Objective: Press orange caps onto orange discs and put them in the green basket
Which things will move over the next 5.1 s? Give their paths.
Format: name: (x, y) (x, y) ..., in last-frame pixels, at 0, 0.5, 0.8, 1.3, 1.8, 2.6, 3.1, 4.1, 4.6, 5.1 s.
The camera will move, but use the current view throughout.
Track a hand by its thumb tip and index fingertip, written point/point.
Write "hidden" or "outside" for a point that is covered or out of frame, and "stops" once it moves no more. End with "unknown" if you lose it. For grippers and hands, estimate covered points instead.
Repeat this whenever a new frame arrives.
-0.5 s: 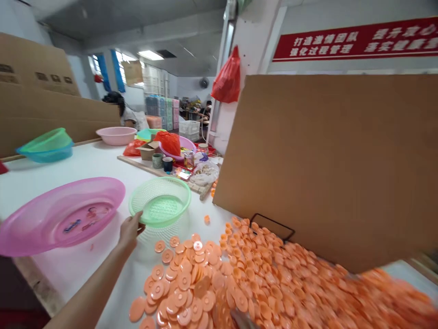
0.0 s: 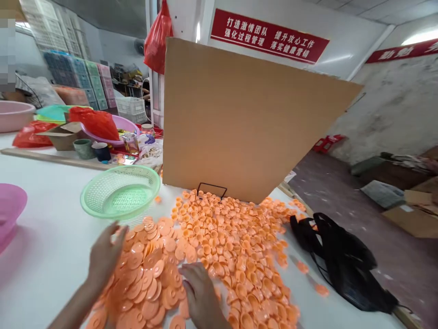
pile of orange discs: (145, 272) (145, 272) (145, 272) (136, 280) (124, 288) (120, 291) (120, 295) (126, 290) (116, 291) (116, 291)
left hand: (127, 225)/(121, 221) (186, 209)/(182, 205) (204, 228)/(198, 213) (183, 279)/(186, 256) (161, 304)/(164, 271) outside/(162, 284) outside/(178, 289) (196, 274)/(200, 260) (194, 252)/(193, 257) (191, 269)/(190, 272)
right hand: (187, 278)/(177, 269) (223, 257)/(218, 239) (229, 291)/(227, 260) (228, 291)/(219, 272) (176, 310)/(180, 276) outside/(178, 292) outside/(203, 297) (228, 279)/(217, 283) (229, 268)/(218, 265) (220, 260)/(215, 262)

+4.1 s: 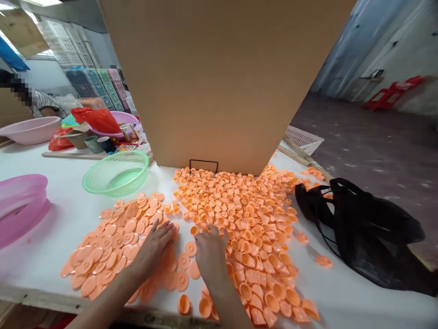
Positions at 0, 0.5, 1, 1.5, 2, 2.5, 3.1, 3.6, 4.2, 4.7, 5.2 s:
orange cap and disc piece: hidden hidden hidden hidden hidden hidden (162, 223) (166, 213) (149, 217) (146, 209) (99, 165)
left hand: (173, 237)/(179, 227) (173, 219)/(174, 224) (171, 234)/(170, 236) (167, 240)/(173, 234) (179, 256)/(180, 255) (182, 258)/(184, 249) (186, 244)/(185, 247) (184, 240)/(187, 242) (181, 243)/(184, 235) (178, 245)/(183, 242) (122, 164)/(118, 167)
right hand: (202, 242)/(192, 245) (203, 233)/(195, 231) (194, 226)/(190, 227) (189, 227)/(181, 226) (205, 243)/(194, 240) (204, 239)/(195, 236) (190, 240)/(189, 244) (191, 240)/(189, 241) (185, 243)/(183, 247) (178, 243)/(176, 237) (193, 218)/(192, 221)

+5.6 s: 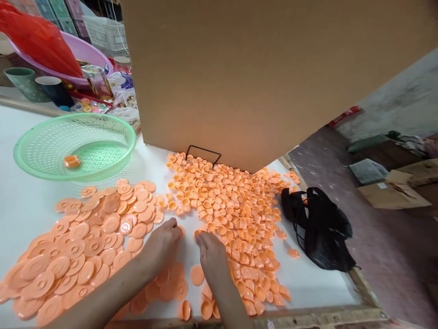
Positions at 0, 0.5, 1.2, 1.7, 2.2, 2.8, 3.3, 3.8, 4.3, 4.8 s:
orange cap and disc piece: (198, 235) (183, 234) (183, 231) (132, 196) (77, 156) stops
orange cap and disc piece: hidden hidden hidden (195, 233) (191, 231) (187, 239) (184, 239) (185, 237) (163, 215) (86, 150)
left hand: (174, 235)/(177, 241) (179, 236)/(182, 241) (178, 235)/(179, 239) (91, 152)/(88, 149) (178, 239)/(177, 241) (181, 244)/(179, 245) (182, 243)/(180, 244) (180, 238)/(181, 240) (155, 212)/(158, 217) (158, 231)/(162, 230)
right hand: (200, 236)/(197, 245) (189, 232)/(187, 236) (186, 233)/(185, 237) (196, 227)/(193, 233) (198, 231)/(192, 228) (194, 239)/(193, 245) (190, 242)/(192, 248) (188, 242)/(187, 247) (184, 219)/(182, 218) (189, 232)/(190, 233)

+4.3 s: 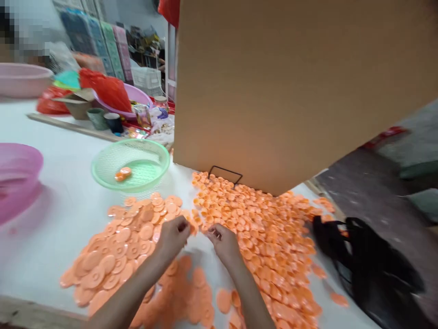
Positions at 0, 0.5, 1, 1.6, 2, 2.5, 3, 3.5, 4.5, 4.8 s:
orange cap and disc piece: (192, 228) (141, 167) stops
orange cap and disc piece: hidden (215, 258) (210, 263) (210, 262) (208, 257) (162, 180) (147, 171) stops
orange cap and disc piece: hidden hidden hidden hidden hidden hidden (240, 258) (209, 261) (205, 252) (204, 249)
left hand: (185, 224)/(187, 230) (187, 243)/(190, 243) (206, 264)/(206, 262) (208, 263)/(206, 264) (204, 257)/(204, 259) (164, 186)/(161, 184) (208, 283)/(209, 288) (206, 262)/(207, 261) unknown
right hand: (208, 236)/(207, 234) (214, 249)/(214, 251) (215, 254)/(215, 256) (213, 262)/(214, 262) (211, 261)/(211, 261) (236, 247)/(235, 247) (237, 255)/(234, 255) (216, 258)/(216, 258) unknown

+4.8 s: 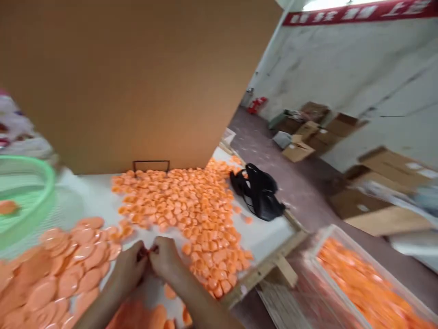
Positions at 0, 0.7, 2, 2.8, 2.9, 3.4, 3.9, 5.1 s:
orange cap and disc piece: (147, 253) outside stops
orange cap and disc piece: hidden (173, 231) (151, 265) (86, 233) (76, 228) (12, 191) stops
orange cap and disc piece: hidden hidden hidden hidden hidden (147, 291) (160, 266) hidden
right hand: (149, 257)/(145, 257) (167, 231)/(166, 233) (152, 262)/(148, 268) (169, 271)/(162, 269) (172, 290)/(165, 285) (159, 276)/(155, 281) (173, 262)/(170, 263) unknown

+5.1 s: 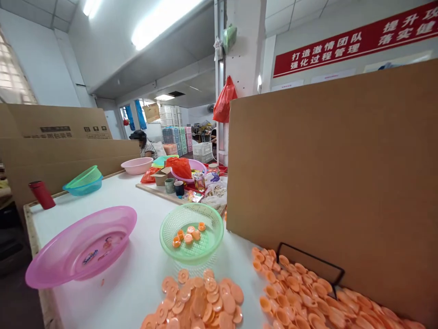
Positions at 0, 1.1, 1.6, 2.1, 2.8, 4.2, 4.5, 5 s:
orange cap and disc piece: hidden hidden (172, 231) (207, 237) stops
orange cap and disc piece: hidden hidden hidden hidden outside outside (214, 252) (201, 236)

